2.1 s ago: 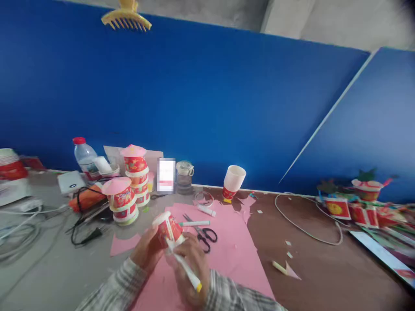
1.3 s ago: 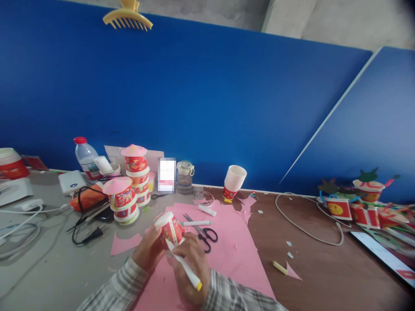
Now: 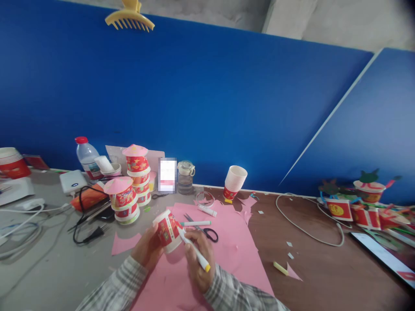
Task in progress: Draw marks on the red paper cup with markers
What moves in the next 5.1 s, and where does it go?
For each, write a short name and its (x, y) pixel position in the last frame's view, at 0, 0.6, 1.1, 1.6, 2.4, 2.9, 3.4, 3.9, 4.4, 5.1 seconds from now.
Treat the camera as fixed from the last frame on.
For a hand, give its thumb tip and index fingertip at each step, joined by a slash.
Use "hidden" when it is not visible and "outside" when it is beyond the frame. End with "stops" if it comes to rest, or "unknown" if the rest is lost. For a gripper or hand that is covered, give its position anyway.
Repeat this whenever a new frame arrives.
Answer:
white marker with yellow end: (196, 252) (187, 269) (196, 254) (184, 273) (196, 253) (202, 260) (199, 259) (199, 259) (198, 258) (187, 275)
right hand: (188, 244)/(186, 238) (177, 260)/(173, 259) (188, 246)/(185, 239) (174, 266)/(171, 262) (189, 245)/(184, 239) (193, 252)/(190, 245) (191, 253)/(189, 246) (191, 251)/(189, 245) (190, 252)/(189, 245) (179, 272)/(174, 262)

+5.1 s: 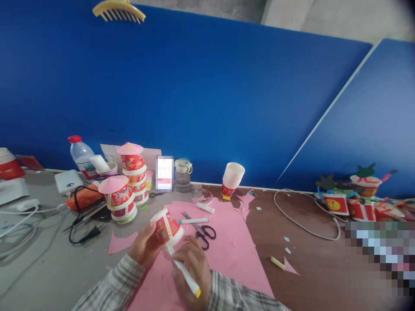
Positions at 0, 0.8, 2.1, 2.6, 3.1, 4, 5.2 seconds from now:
white marker with yellow end: (184, 273) (191, 266) (186, 275) (194, 259) (186, 277) hidden (195, 253)
right hand: (176, 270)/(170, 260) (182, 259)/(179, 253) (176, 270)/(172, 262) (187, 251)/(184, 249) (176, 271)/(172, 264) unknown

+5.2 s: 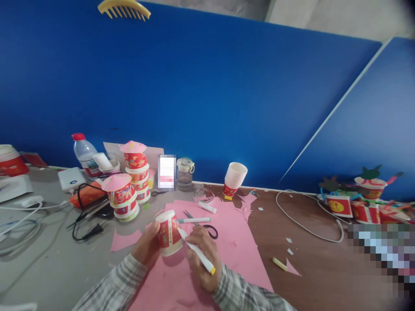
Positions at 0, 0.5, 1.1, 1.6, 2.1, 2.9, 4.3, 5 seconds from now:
white marker with yellow end: (198, 252) (196, 256) (192, 257) (189, 258) (195, 257) (196, 258) (197, 253) (189, 266)
right hand: (190, 249)/(185, 243) (188, 254)/(183, 247) (185, 255)/(179, 248) (182, 258)/(176, 248) (187, 255)/(181, 249) (187, 253)/(182, 250) (190, 249)/(184, 246) (181, 266)/(175, 257)

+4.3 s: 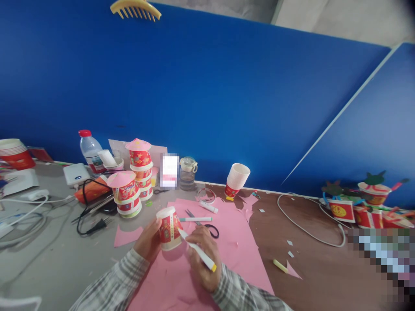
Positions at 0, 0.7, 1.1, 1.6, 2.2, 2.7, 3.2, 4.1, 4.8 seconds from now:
white marker with yellow end: (199, 251) (191, 263) (188, 261) (190, 261) (196, 256) (196, 257) (196, 254) (186, 265) (190, 264)
right hand: (192, 247)/(187, 243) (183, 264)/(178, 254) (180, 259)/(174, 249) (181, 260)/(175, 251) (187, 250)/(184, 248) (187, 253)/(183, 248) (187, 250)/(184, 245) (177, 265)/(172, 254) (180, 261)/(177, 255)

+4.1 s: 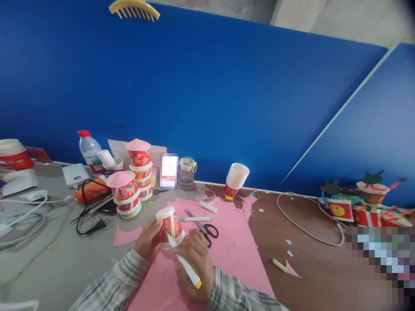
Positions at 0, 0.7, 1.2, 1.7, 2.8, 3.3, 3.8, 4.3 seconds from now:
white marker with yellow end: (185, 264) (190, 264) (195, 260) (187, 268) (184, 273) (191, 270) (193, 274) (190, 272)
right hand: (176, 264)/(171, 253) (180, 260)/(176, 255) (187, 251)/(184, 252) (176, 267)/(172, 256) (175, 271)/(170, 264) (180, 262)/(176, 261) (181, 264)/(177, 264) (178, 263)/(174, 262)

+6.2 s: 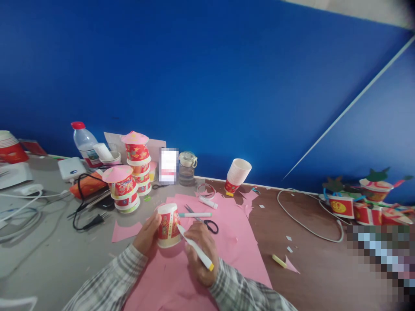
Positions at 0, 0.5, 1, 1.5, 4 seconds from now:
white marker with yellow end: (196, 248) (198, 248) (198, 248) (198, 231) (198, 235)
right hand: (189, 244)/(185, 237) (190, 245)/(186, 238) (188, 244)/(186, 240) (193, 228)/(190, 226) (189, 235)/(186, 233)

